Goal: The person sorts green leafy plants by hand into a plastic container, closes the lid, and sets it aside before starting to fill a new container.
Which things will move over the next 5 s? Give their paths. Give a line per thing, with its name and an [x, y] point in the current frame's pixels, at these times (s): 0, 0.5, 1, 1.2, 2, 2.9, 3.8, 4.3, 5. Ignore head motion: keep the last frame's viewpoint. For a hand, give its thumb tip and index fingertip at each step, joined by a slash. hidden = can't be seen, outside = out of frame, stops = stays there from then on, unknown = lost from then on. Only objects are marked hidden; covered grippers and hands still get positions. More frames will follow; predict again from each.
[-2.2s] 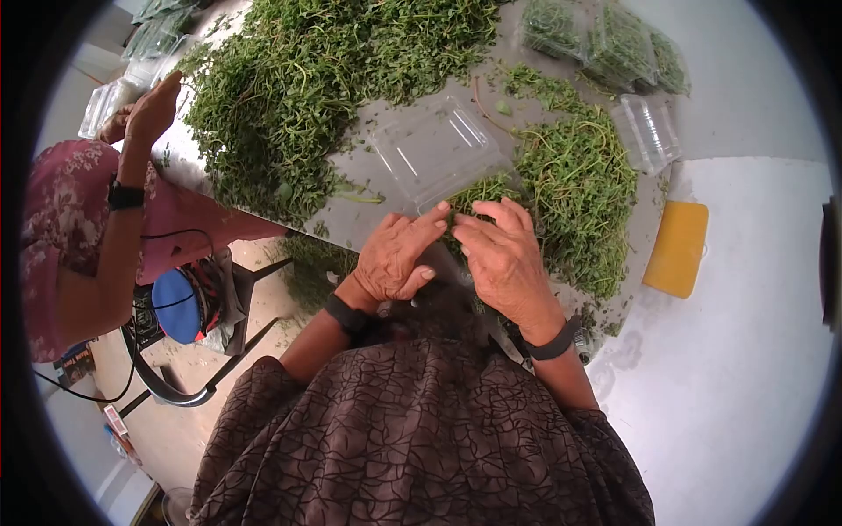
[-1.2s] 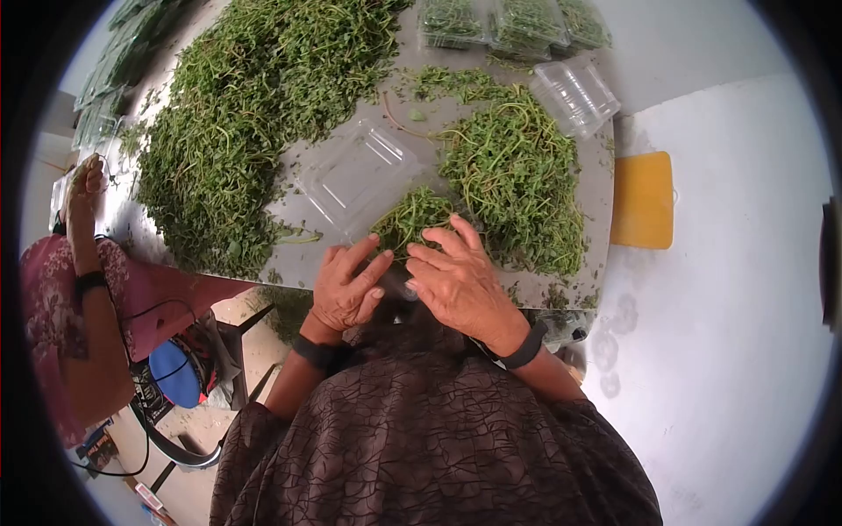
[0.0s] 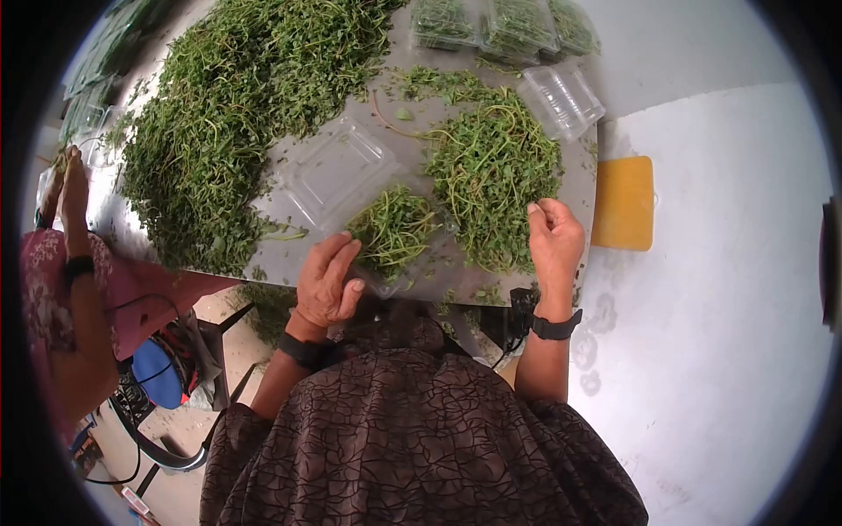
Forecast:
right hand: [530, 208]/[537, 204] [532, 209]/[531, 204] [575, 208]/[575, 202] [559, 211]/[566, 201] [500, 238]/[496, 221] [504, 228]/[504, 228] [496, 235]/[495, 242] [495, 222]/[495, 235] [525, 259]/[522, 263]

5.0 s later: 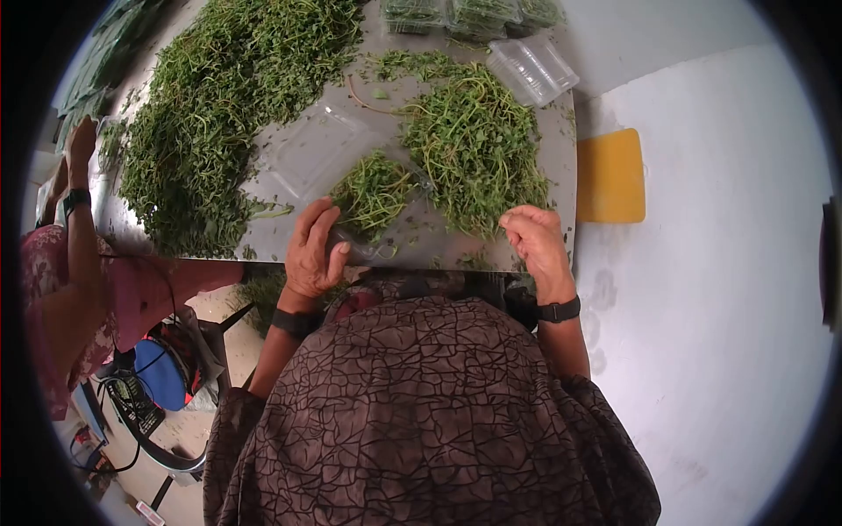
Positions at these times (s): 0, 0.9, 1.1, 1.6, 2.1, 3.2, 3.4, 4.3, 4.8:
left hand: [347, 243]/[336, 210] [343, 242]/[334, 208] [345, 241]/[336, 209] [347, 243]/[336, 208] [344, 239]/[334, 205] [334, 230]/[316, 197] [335, 228]/[316, 197] [333, 229]/[309, 197] [329, 230]/[309, 198]
right hand: [505, 217]/[502, 222] [526, 216]/[522, 219] [556, 201]/[550, 202] [543, 300]/[539, 303] [506, 298]/[509, 301] [533, 210]/[547, 212] [560, 198]/[561, 202] [521, 169]/[519, 163] [444, 181]/[444, 177]

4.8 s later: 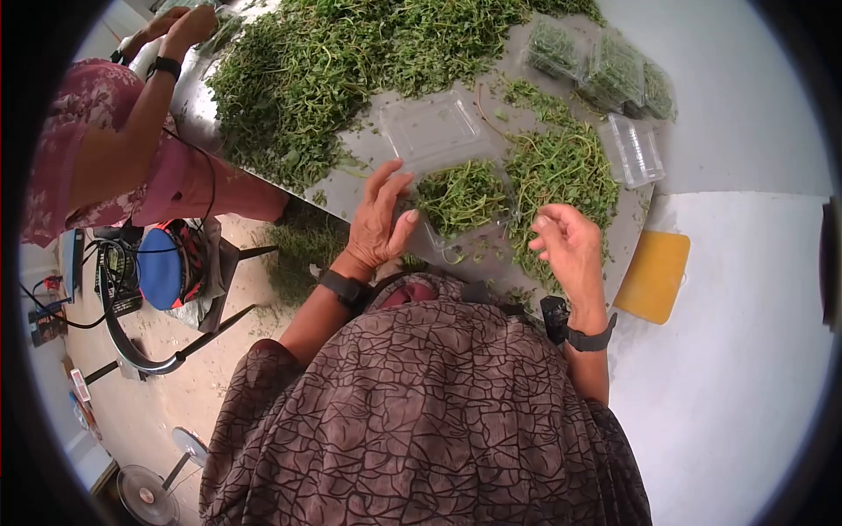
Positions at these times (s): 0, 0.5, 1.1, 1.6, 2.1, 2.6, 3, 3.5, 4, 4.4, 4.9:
small bunch of leafy green sprigs: hidden hidden [571, 233] [596, 245] [612, 231] [499, 179] [469, 187] hidden hidden hidden hidden
left hand: [416, 214]/[411, 176] [415, 208]/[408, 171] [421, 207]/[408, 170] [420, 206]/[408, 168] [417, 207]/[408, 172] [415, 210]/[408, 173] [417, 210]/[407, 172] [449, 229]/[451, 190] [458, 216]/[453, 192] [483, 227]/[493, 197] [470, 214]/[470, 194]
right hand: [540, 219]/[538, 214] [555, 261]/[570, 264] [564, 237]/[578, 252] [606, 246]/[604, 248] [624, 235]/[622, 222] [520, 187]/[510, 177] [527, 214]/[528, 194] [499, 241]/[500, 206] [503, 246]/[503, 218] [503, 250]/[505, 228] [513, 250]/[510, 231]

